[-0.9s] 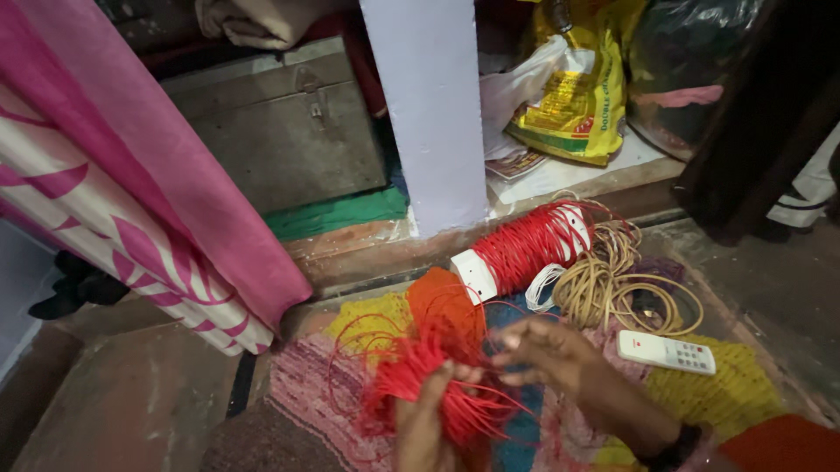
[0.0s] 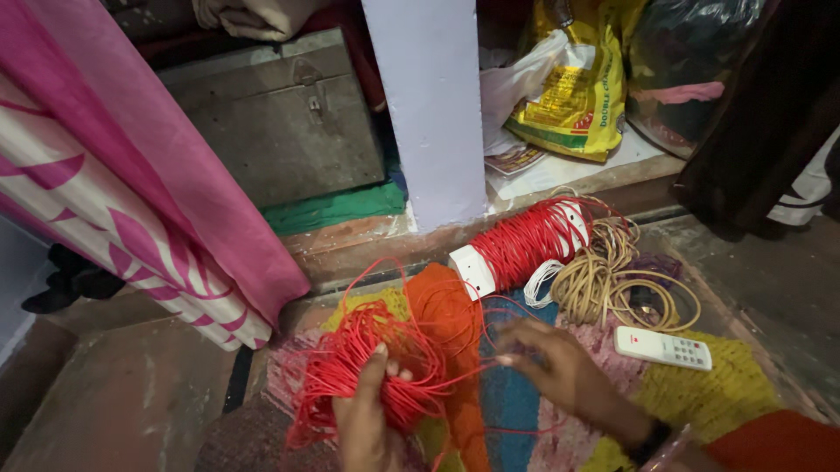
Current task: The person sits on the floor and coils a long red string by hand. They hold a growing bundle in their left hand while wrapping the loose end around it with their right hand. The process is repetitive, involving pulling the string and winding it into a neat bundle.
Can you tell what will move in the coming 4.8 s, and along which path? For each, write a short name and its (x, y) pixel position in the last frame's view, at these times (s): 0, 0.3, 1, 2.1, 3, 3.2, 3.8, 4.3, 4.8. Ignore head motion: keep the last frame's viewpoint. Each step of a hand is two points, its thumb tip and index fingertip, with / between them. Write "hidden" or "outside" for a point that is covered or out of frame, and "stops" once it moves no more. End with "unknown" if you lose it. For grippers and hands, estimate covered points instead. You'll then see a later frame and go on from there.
bundle of red string: (364, 371) (362, 376) (323, 390) (326, 382) (284, 381) (311, 367) (285, 370) (340, 359) (435, 360)
left hand: (379, 354)/(372, 341) (366, 353)/(361, 342) (334, 362)/(321, 355) (339, 355)/(325, 346) (327, 363)/(306, 347) (371, 359)/(344, 343) (334, 362)/(305, 344) (412, 364)/(388, 342) (502, 380)/(484, 347)
right hand: (504, 358)/(508, 350) (494, 380)/(501, 375) (621, 285)/(622, 297) outside/(460, 466) (534, 359)/(534, 372) (550, 335)/(556, 348) (569, 359)/(599, 366) (535, 343)/(537, 352) (519, 346)/(503, 341)

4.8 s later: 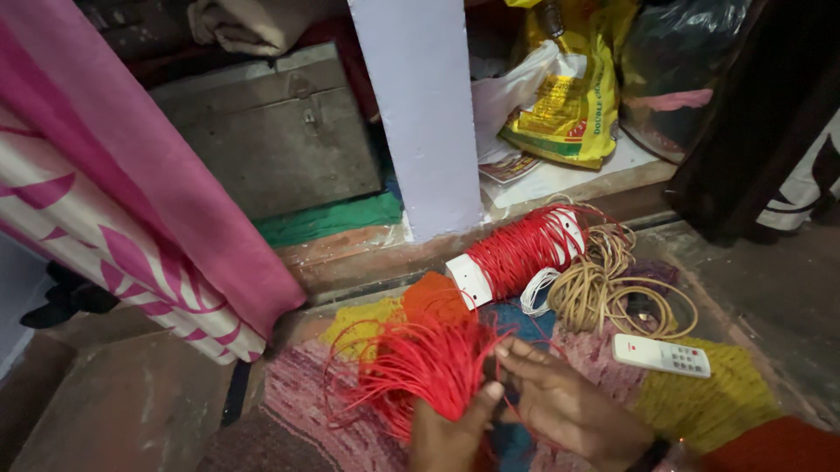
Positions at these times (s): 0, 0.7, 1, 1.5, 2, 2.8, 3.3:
bundle of red string: (427, 370) (422, 380) (405, 386) (396, 386) (388, 386) (290, 395) (320, 398)
left hand: (494, 388)/(477, 355) (461, 379)/(457, 357) (423, 368)/(421, 364) (414, 365)/(419, 356) (406, 356)/(402, 357) (294, 367)/(280, 366) (335, 364)/(326, 369)
right hand: (511, 353)/(494, 349) (483, 375)/(463, 352) (472, 409)/(460, 392) (464, 424)/(465, 388) (467, 430)/(479, 421) (536, 343)/(565, 350) (529, 376)/(552, 358)

